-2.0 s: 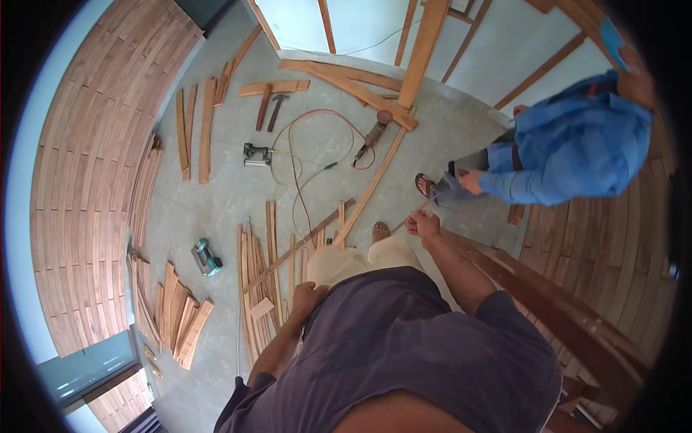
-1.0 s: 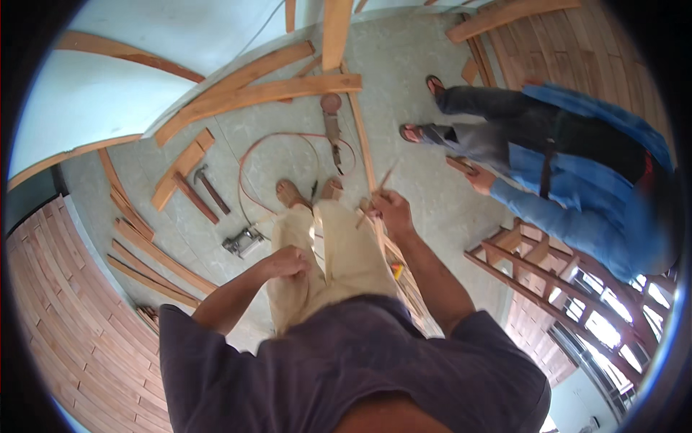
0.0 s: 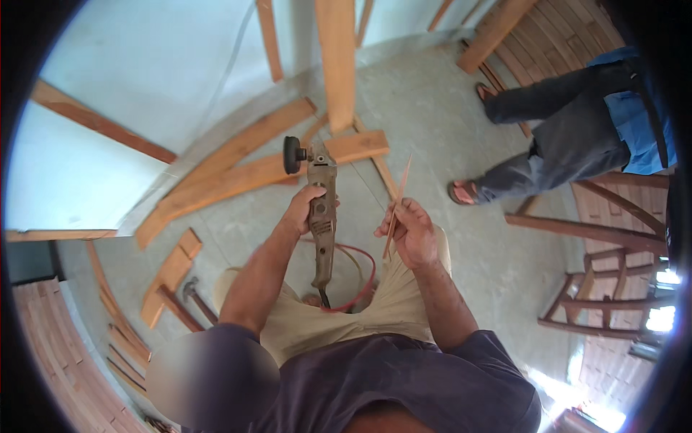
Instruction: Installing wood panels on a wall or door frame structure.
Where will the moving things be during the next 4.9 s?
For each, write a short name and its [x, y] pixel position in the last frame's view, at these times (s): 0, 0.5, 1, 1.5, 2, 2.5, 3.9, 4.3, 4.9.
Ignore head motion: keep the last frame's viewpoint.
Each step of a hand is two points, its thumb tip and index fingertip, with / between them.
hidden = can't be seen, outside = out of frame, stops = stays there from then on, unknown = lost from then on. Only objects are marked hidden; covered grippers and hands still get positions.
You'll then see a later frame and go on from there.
angle grinder with sanding disc: [321, 206] [213, 182] [228, 118] [225, 157] [145, 226] [124, 244] [132, 205] [196, 254] [215, 252]
thin tapered wood strip: [397, 208] hidden hidden hidden [245, 221] [208, 236] [225, 219] [280, 254] [277, 254]
left hand: [325, 190]/[332, 189] [197, 232]/[257, 179] [218, 158]/[245, 116] [242, 192]/[226, 161] [148, 280]/[148, 212] [95, 307]/[95, 210] [107, 217]/[132, 173] [181, 239]/[207, 241] [209, 235]/[233, 243]
right hand: [399, 207]/[392, 210] [279, 225]/[271, 236] [225, 176]/[222, 187] [231, 215]/[239, 216] [251, 234]/[230, 236] [218, 243]/[216, 256] [221, 216]/[217, 220] [279, 245]/[278, 249] [276, 254]/[277, 261]

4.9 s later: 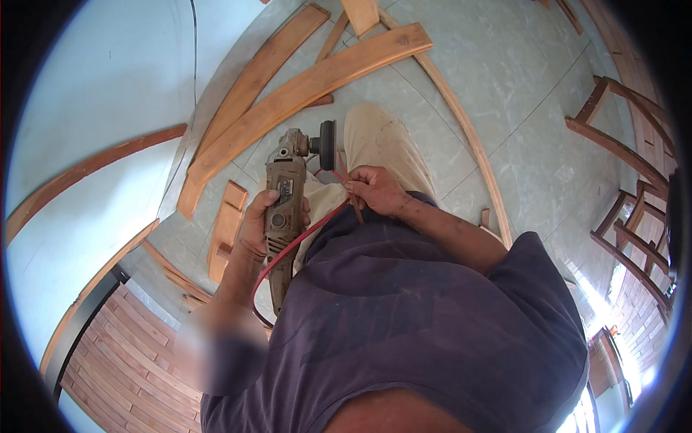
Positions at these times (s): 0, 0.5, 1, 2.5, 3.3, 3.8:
left hand: [274, 193]/[300, 188] [276, 200]/[302, 195] [278, 203]/[303, 200] [283, 207]/[308, 207] [278, 201]/[305, 199] [272, 192]/[296, 178]

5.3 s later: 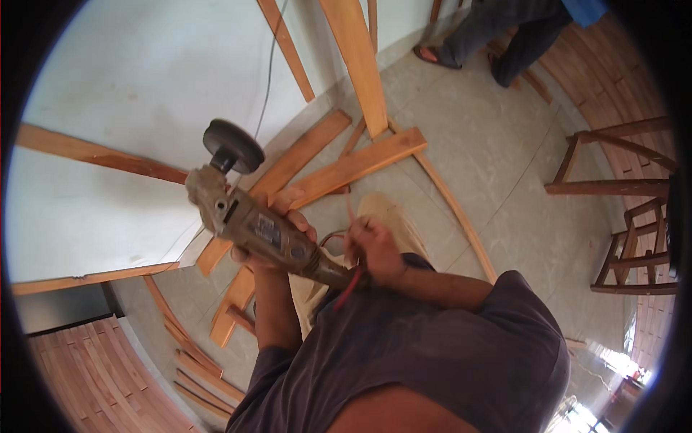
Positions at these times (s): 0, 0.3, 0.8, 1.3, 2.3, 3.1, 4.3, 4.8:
angle grinder with sanding disc: [259, 225] [275, 194] [334, 210] [383, 190] [399, 202] hidden hidden hidden
thin tapered wood strip: [351, 219] [405, 189] [421, 189] [447, 194] hidden hidden hidden hidden
left hand: [233, 251]/[273, 194] [278, 214]/[294, 188] [343, 228]/[336, 199] [389, 197]/[395, 188] [389, 205]/[390, 202] unknown
right hand: [355, 229]/[351, 236] [413, 191]/[403, 194] [428, 185]/[420, 182] [450, 190]/[450, 187] [397, 111]/[396, 113] unknown

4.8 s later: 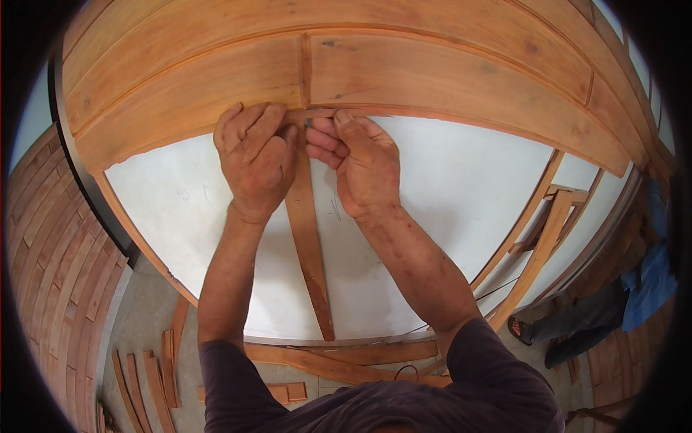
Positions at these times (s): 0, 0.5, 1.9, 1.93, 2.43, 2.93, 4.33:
thin tapered wood strip: [319, 113] [321, 111] [309, 109] [308, 109] [307, 110] [310, 107] outside
left hand: [293, 127]/[280, 143] [296, 122]/[281, 140] [299, 119]/[291, 133] [298, 119]/[291, 133] [300, 118]/[285, 140] [300, 115]/[287, 136] outside
right hand: [347, 112]/[330, 119] [344, 112]/[329, 120] [336, 114]/[333, 111] [334, 115]/[332, 112] [328, 111]/[327, 110] [331, 109]/[328, 106] outside

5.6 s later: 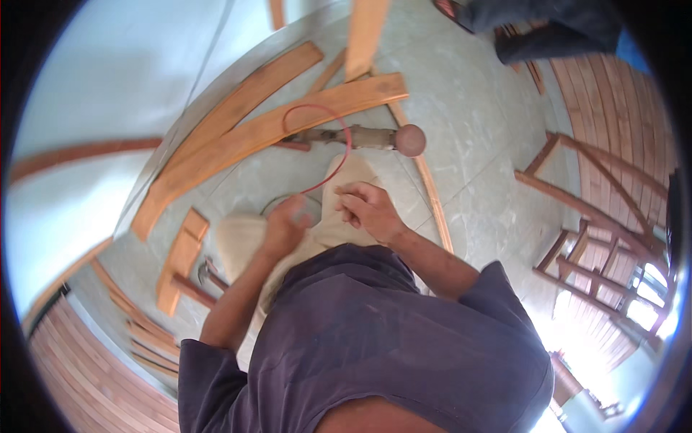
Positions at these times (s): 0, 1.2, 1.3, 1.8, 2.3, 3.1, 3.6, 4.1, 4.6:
angle grinder with sanding disc: [368, 137] [347, 136] [313, 150] [265, 168] [244, 213] [275, 243] [277, 241] [292, 177] [405, 166]
thin tapered wood strip: [346, 201] hidden hidden hidden [364, 185] [342, 202] [343, 199] hidden hidden
left hand: [307, 217]/[300, 198] [435, 201]/[413, 136] [375, 203]/[338, 152] [273, 213]/[309, 164] [254, 219]/[266, 188] [275, 234]/[281, 221] [272, 233]/[279, 217] [266, 202]/[321, 142] [365, 136]/[408, 123]
right hand: [348, 200]/[339, 195] [347, 235]/[371, 200] [332, 251]/[355, 217] [301, 281]/[298, 252] [366, 195]/[354, 191] [342, 203]/[342, 208] [343, 202]/[341, 206] [300, 259]/[296, 248] [377, 251]/[368, 252]

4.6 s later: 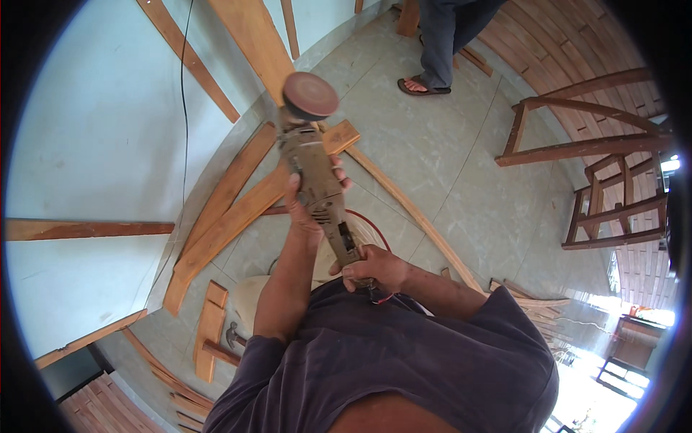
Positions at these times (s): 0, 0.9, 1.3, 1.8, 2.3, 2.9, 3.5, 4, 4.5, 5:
angle grinder with sanding disc: [317, 179] [414, 179] [415, 176] [415, 176] [415, 176] hidden hidden hidden hidden hidden
long wide wooden plank: [254, 204] [254, 204] [245, 207] [250, 215] [235, 311] [256, 331] [120, 304] [106, 290] [94, 301] [78, 305]
left hand: [293, 172]/[330, 152] [263, 255]/[268, 262] [241, 225]/[248, 230] [249, 234]/[251, 233] [238, 316]/[233, 305] [258, 325]/[257, 314] [172, 296]/[163, 283] [151, 275]/[145, 264] [140, 287]/[134, 277] [124, 288]/[115, 283]
right hand: [343, 264]/[341, 270] [396, 218]/[398, 226] [415, 222]/[420, 236] [376, 192]/[378, 205] [235, 163]/[224, 161] unknown

